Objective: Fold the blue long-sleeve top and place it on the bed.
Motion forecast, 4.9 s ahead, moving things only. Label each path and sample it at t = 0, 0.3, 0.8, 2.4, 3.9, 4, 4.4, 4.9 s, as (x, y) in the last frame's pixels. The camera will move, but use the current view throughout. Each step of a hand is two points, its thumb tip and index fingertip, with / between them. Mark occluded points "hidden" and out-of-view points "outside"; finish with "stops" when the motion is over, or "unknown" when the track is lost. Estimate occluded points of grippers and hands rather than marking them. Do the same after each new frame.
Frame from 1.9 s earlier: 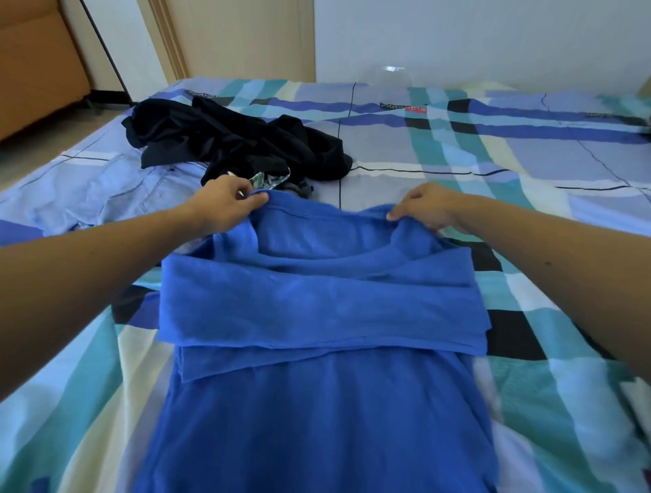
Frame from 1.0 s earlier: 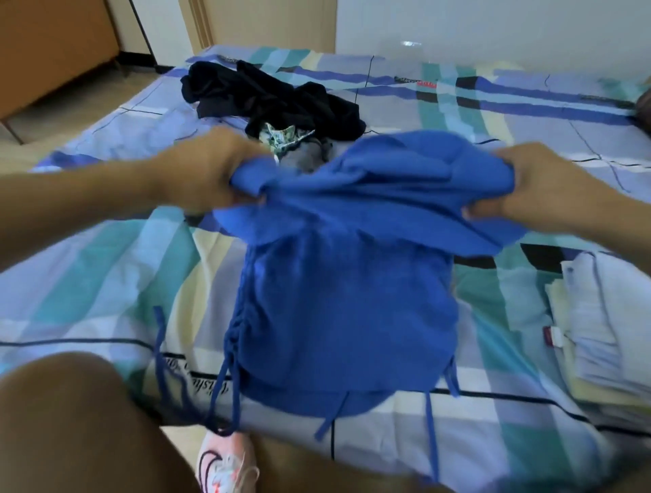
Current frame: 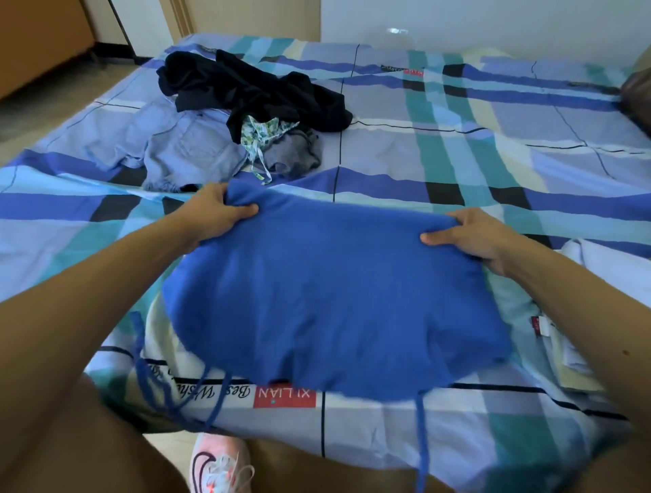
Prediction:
blue long-sleeve top: (341, 290) (362, 295) (346, 302) (253, 275) hidden outside outside outside
left hand: (258, 210)/(251, 207) (356, 249)/(342, 211) (377, 239)/(370, 244) (240, 268)/(222, 197) unknown
right hand: (420, 242)/(421, 237) (429, 254)/(421, 245) (415, 256)/(411, 240) (309, 258)/(319, 254) unknown

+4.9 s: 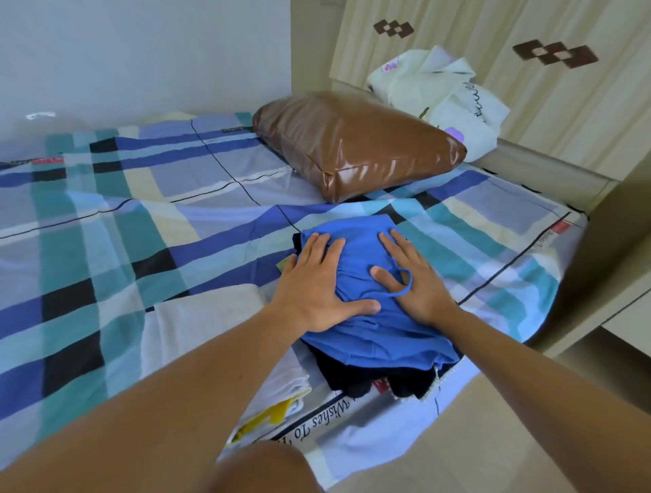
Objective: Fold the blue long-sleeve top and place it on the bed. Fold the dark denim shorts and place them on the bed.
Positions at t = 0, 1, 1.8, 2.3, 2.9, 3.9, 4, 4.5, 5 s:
blue long-sleeve top: (364, 290) (327, 277) stops
left hand: (380, 304)/(342, 236) outside outside outside outside outside outside outside outside
right hand: (373, 269)/(379, 233) outside outside outside outside outside outside outside outside

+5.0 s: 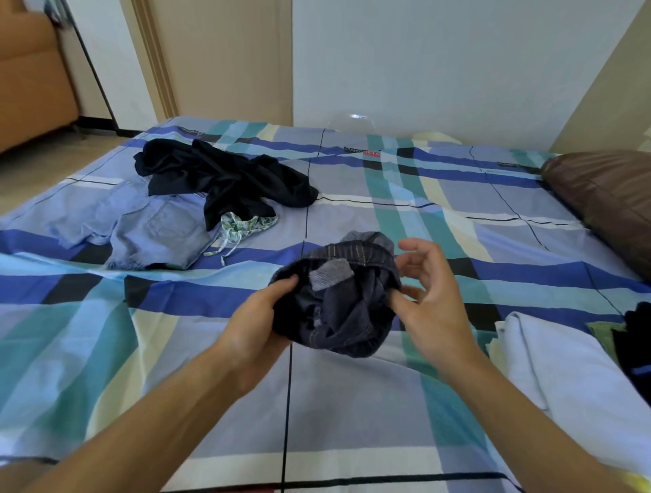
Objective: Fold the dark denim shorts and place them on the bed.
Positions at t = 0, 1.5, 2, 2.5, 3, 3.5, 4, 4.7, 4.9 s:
dark denim shorts: (338, 297) (433, 353) (362, 282) (364, 257) (358, 309) (325, 292) (337, 324) (315, 378) (307, 353)
left hand: (298, 285)/(318, 279) (362, 448)/(387, 382) (310, 294)/(284, 267) (299, 167)/(267, 175) (300, 225)/(280, 217) (336, 240)/(341, 184) (303, 312)/(319, 283) (297, 411)/(299, 399) (282, 340)/(289, 348)
right hand: (378, 286)/(391, 250) (464, 263)/(473, 244) (455, 278)/(481, 262) (484, 224)/(471, 217) (439, 243)/(475, 226) (390, 180)/(413, 146) (350, 296)/(337, 273) (341, 398)/(329, 370) (328, 331)/(339, 326)

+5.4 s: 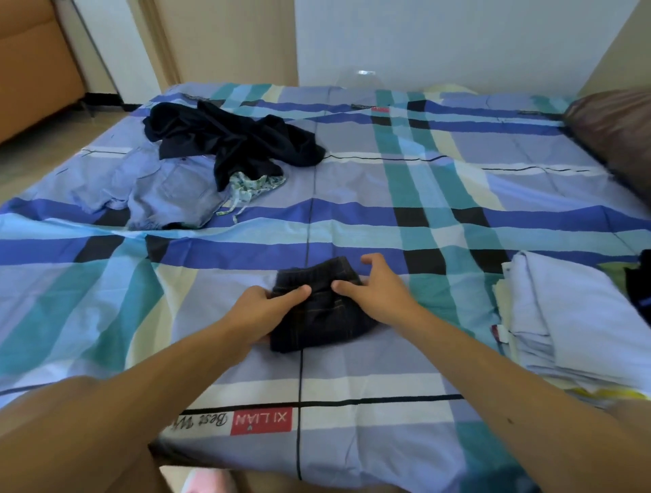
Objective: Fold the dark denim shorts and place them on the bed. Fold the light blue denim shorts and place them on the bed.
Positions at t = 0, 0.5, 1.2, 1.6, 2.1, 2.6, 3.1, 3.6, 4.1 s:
dark denim shorts: (318, 307) (520, 256) (607, 335) (585, 302) stops
light blue denim shorts: (161, 188) (161, 188) (161, 188) (161, 188) (161, 188) (161, 188) (182, 217) (280, 286) (384, 248)
left hand: (310, 286)/(302, 304) (463, 203)/(473, 230) (601, 345)/(565, 281) (575, 286)/(534, 233) (285, 255)/(271, 236) (214, 220)/(197, 218) (262, 171)/(268, 162) (293, 194)/(301, 177) (430, 294)/(403, 221)
right hand: (323, 285)/(356, 260) (550, 218)/(561, 196) (609, 327)/(593, 283) (600, 287)/(595, 242) (372, 256)/(372, 213) (338, 285)/(336, 240) (339, 283)/(344, 225) (369, 245)/(381, 249) (416, 181)/(393, 187)

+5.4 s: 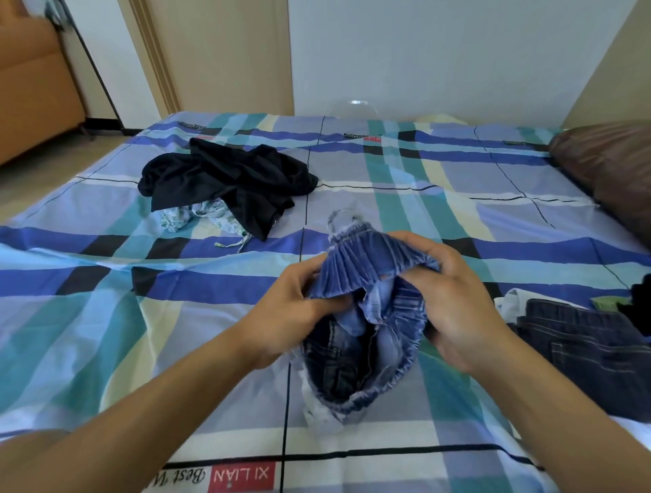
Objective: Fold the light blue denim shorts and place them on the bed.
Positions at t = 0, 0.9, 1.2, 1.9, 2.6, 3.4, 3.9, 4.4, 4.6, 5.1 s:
light blue denim shorts: (361, 315) (351, 325) (336, 304) (383, 283) (339, 313) (356, 302) (368, 294) (371, 137) (342, 222) (346, 212)
left hand: (347, 302)/(361, 267) (370, 293)/(372, 290) (310, 255)/(340, 263) (335, 278)/(332, 262) (308, 260)/(341, 265) unknown
right hand: (379, 261)/(362, 251) (356, 274)/(354, 256) (384, 322)/(386, 257) (411, 238)/(379, 245) (386, 310)/(375, 327) unknown

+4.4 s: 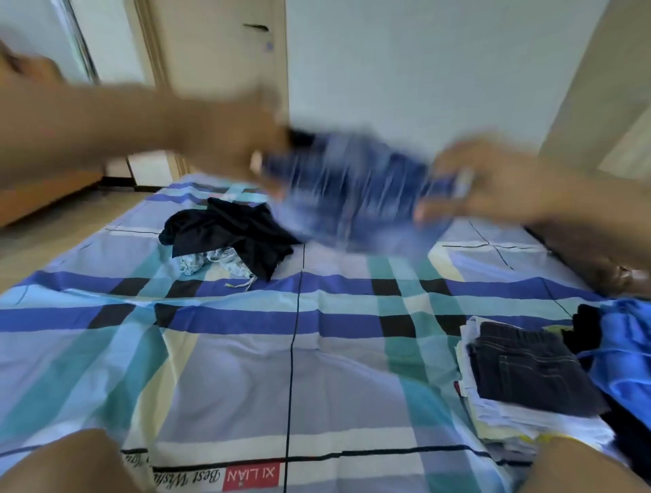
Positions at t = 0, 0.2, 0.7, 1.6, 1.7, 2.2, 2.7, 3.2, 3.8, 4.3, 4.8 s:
light blue denim shorts: (356, 198) (332, 269) (334, 259) (312, 363) (314, 364) (317, 361) (319, 364) (338, 373) (343, 377) (370, 358) (369, 367)
left hand: (255, 230)/(263, 228) (286, 223)/(282, 201) (264, 283)/(269, 281) (326, 317)/(329, 346) (331, 330)/(334, 345) (325, 361)/(338, 346) (333, 334)/(334, 346) (317, 353)/(334, 332) (321, 302)/(341, 321) (375, 399)/(352, 371) (367, 398)/(355, 361)
right hand: (417, 201)/(430, 202) (388, 219)/(415, 217) (399, 292)/(405, 294) (335, 336)/(326, 343) (334, 342)/(324, 349) (341, 334)/(347, 338) (335, 338)/(337, 325) (360, 309)/(364, 302) (329, 318)/(341, 325) (399, 260)/(410, 279) (416, 347)/(423, 330)

